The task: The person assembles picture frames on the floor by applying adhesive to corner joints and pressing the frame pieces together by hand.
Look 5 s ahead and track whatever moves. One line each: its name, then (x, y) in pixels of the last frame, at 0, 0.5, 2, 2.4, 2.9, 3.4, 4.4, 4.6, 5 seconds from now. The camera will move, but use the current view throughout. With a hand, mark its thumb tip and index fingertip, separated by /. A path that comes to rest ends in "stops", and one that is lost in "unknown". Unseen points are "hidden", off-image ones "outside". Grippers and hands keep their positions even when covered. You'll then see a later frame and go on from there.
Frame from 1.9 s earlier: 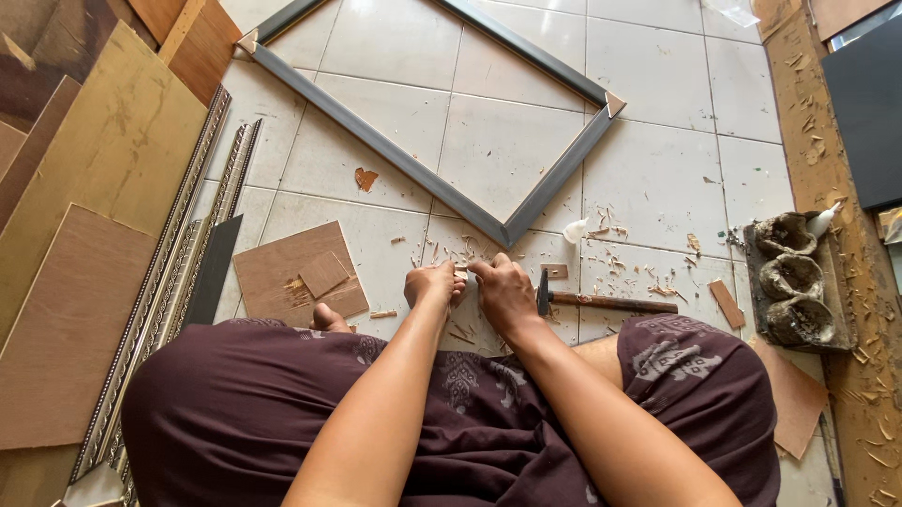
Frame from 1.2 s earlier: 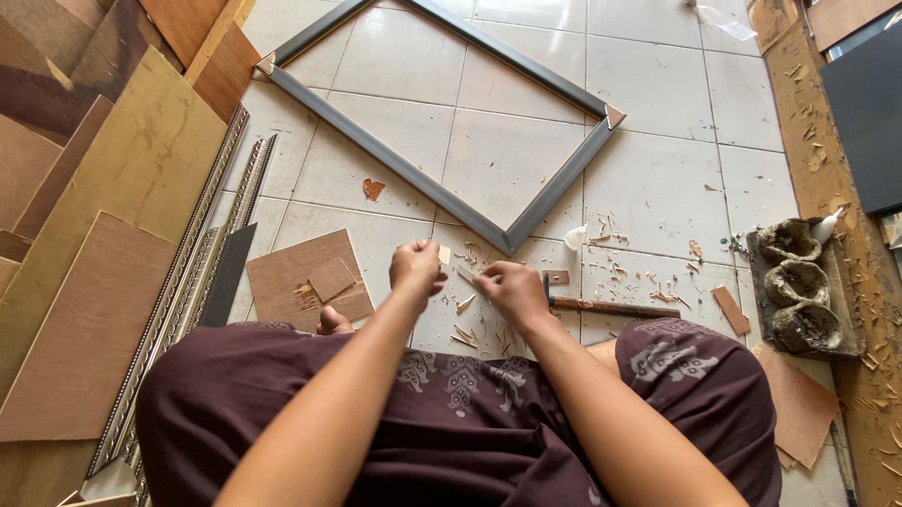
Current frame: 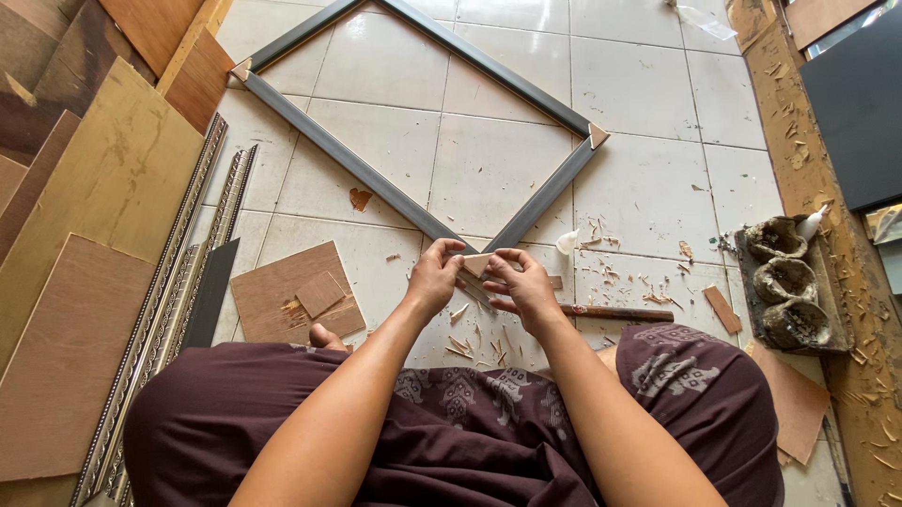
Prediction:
small plywood triangle: (476, 263) (487, 265) (486, 260) (461, 250) stops
small white glue bottle: (567, 245) (567, 245) (557, 239) (507, 275) (504, 274) (505, 281) (505, 274) stops
left hand: (459, 257)/(465, 246) (462, 292)/(478, 263) (472, 314)/(487, 264) (467, 307)/(473, 258) stops
right hand: (489, 257)/(496, 254) (498, 261)/(502, 251) (552, 237)/(557, 238) (493, 279)/(499, 284) (495, 275)/(501, 277) (498, 284)/(503, 289) stops

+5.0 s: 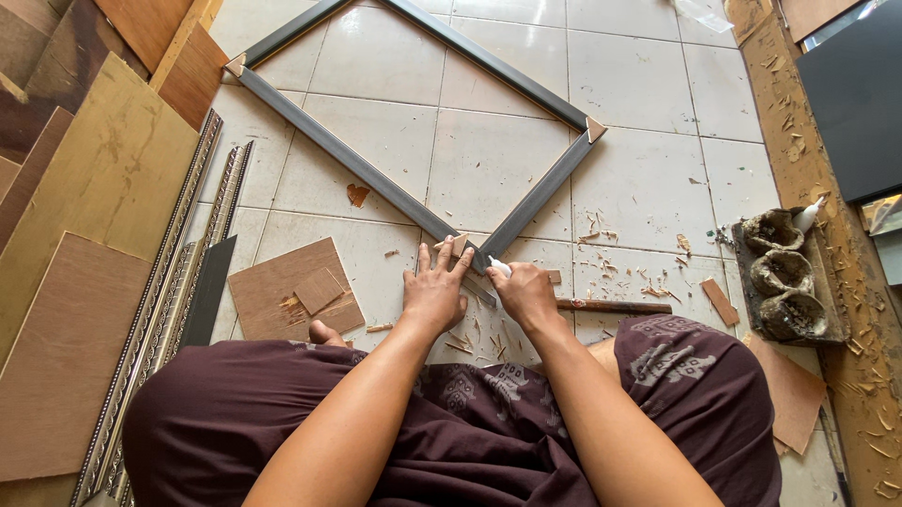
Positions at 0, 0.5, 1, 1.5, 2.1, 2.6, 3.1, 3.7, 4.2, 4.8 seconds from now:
small plywood triangle: (457, 244) (453, 242) (453, 241) (452, 242) (442, 232) (470, 242) (479, 249) (482, 252) stops
small white glue bottle: (500, 268) (487, 269) (487, 279) (481, 265) (490, 266) (561, 250) stops
left hand: (463, 300)/(470, 252) (459, 295)/(455, 244) (459, 292)/(456, 242) (451, 268)/(446, 239) (429, 242)/(428, 229) (454, 246)/(453, 235) (458, 246)/(461, 238) (452, 246)/(445, 232) (442, 248)/(436, 242) (438, 250)/(435, 244)
right hand: (491, 273)/(499, 282) (479, 269)/(488, 280) (477, 281)/(487, 291) (471, 269)/(480, 279) (480, 271)/(485, 285) (554, 256)/(563, 252) (505, 258)/(518, 237) (482, 267)/(498, 239) stops

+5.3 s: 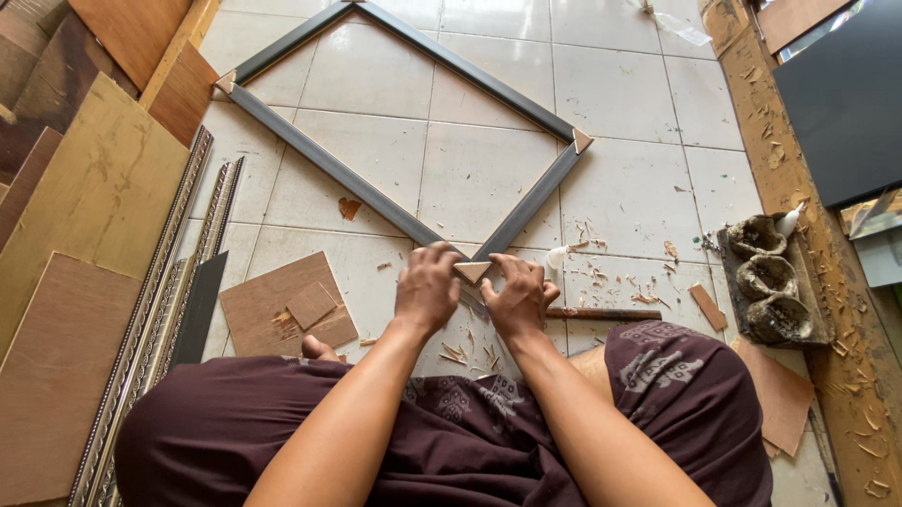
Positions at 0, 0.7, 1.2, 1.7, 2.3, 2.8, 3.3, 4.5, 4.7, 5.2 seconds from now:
gold picture frame with dark back: (407, 124) (407, 124) (407, 124) (407, 124) (407, 124) (407, 124) (407, 124) (416, 125) (415, 124) (424, 134)
left hand: (452, 281)/(459, 260) (450, 310)/(470, 272) (452, 316)/(470, 273) (459, 317)/(472, 272) (461, 318)/(473, 272) (461, 312)/(470, 264) (461, 308)/(468, 267) (437, 269)/(430, 263) (451, 272)/(450, 276) (461, 269)/(458, 272)
right hand: (486, 283)/(490, 257) (490, 293)/(478, 272) (496, 298)/(480, 271) (490, 289)/(476, 268) (486, 292)/(474, 268) (500, 288)/(486, 262) (493, 287)/(477, 264) (496, 270)/(499, 269) (483, 259)/(482, 266) (493, 249)/(485, 259)

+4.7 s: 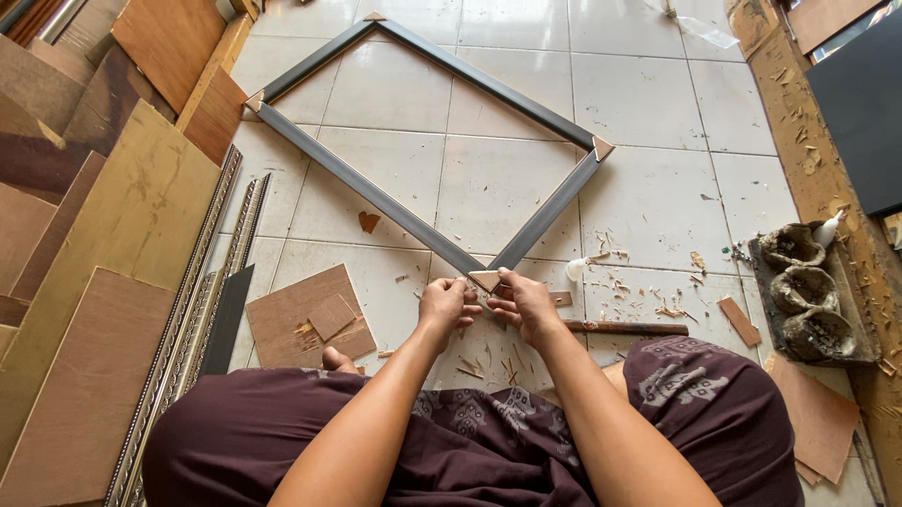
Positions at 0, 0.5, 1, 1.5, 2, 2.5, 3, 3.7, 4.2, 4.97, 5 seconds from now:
gold picture frame with dark back: (430, 138) (439, 147) (488, 142) (530, 59) outside outside hidden hidden hidden hidden hidden
small plywood triangle: (485, 279) (485, 292) (422, 266) (378, 120) hidden hidden hidden hidden hidden hidden hidden
left hand: (466, 282)/(466, 286) (476, 278)/(473, 281) (415, 246)/(419, 258) (391, 184)/(354, 160) outside unknown
right hand: (498, 268)/(498, 276) (507, 259)/(500, 268) (571, 224)/(570, 215) (603, 89)/(589, 97) outside outside unknown

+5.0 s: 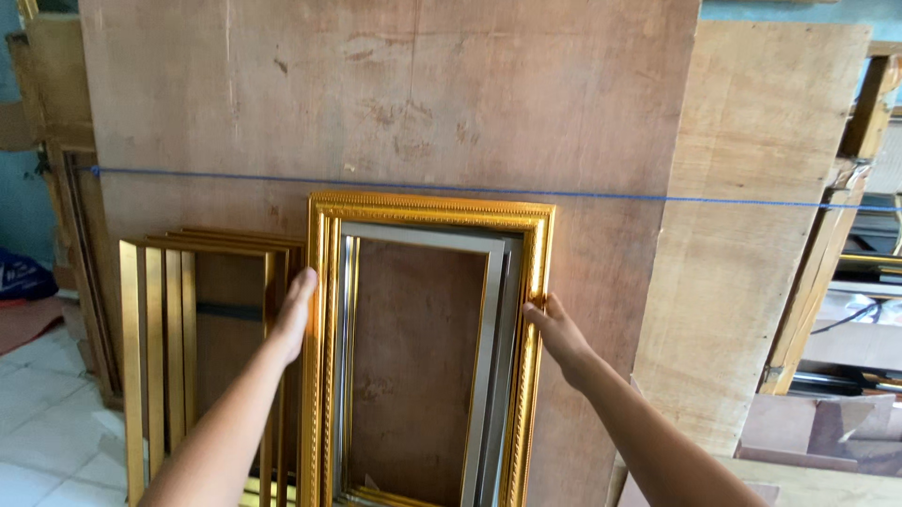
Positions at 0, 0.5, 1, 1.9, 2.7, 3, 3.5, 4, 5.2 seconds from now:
left hand: (314, 263)/(307, 270) (260, 430)/(260, 424) outside outside outside outside outside outside outside
right hand: (518, 300)/(547, 298) (556, 400)/(564, 402) outside unknown

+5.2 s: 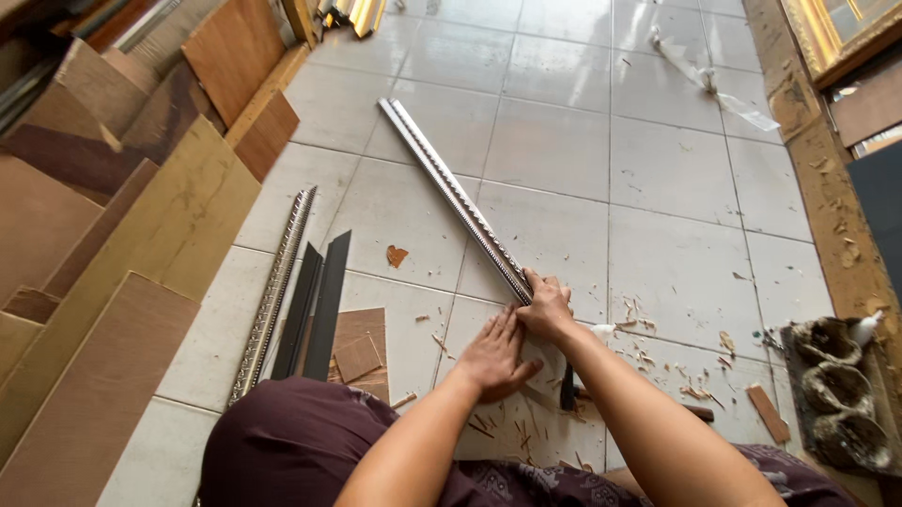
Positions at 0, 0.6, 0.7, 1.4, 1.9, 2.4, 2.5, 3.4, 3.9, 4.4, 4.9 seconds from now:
long ornate silver molding: (458, 201) (422, 237) (422, 237) (422, 237) (407, 207) (411, 219) stops
short ornate silver molding: (297, 313) (297, 313) (300, 312) (408, 195) (568, 258) (570, 258) (571, 259) (580, 259) stops
left hand: (544, 368)/(528, 323) (288, 348)/(279, 340) (280, 376)/(271, 370) (404, 244)/(405, 245) (512, 328)/(526, 306) (509, 328)/(512, 303) (510, 327)/(512, 303) (513, 327)/(511, 295) (514, 323)/(512, 292) (519, 332)/(512, 291) (521, 336)/(512, 289)
right hand: (525, 310)/(526, 268) (355, 307)/(365, 289) (307, 324)/(324, 308) (424, 257)/(415, 281) (560, 321)/(554, 331) (547, 312)/(547, 304) (543, 311)/(539, 303) (552, 287)/(544, 274) (550, 288)/(540, 277) (545, 292)/(537, 280) (546, 293)/(538, 278)

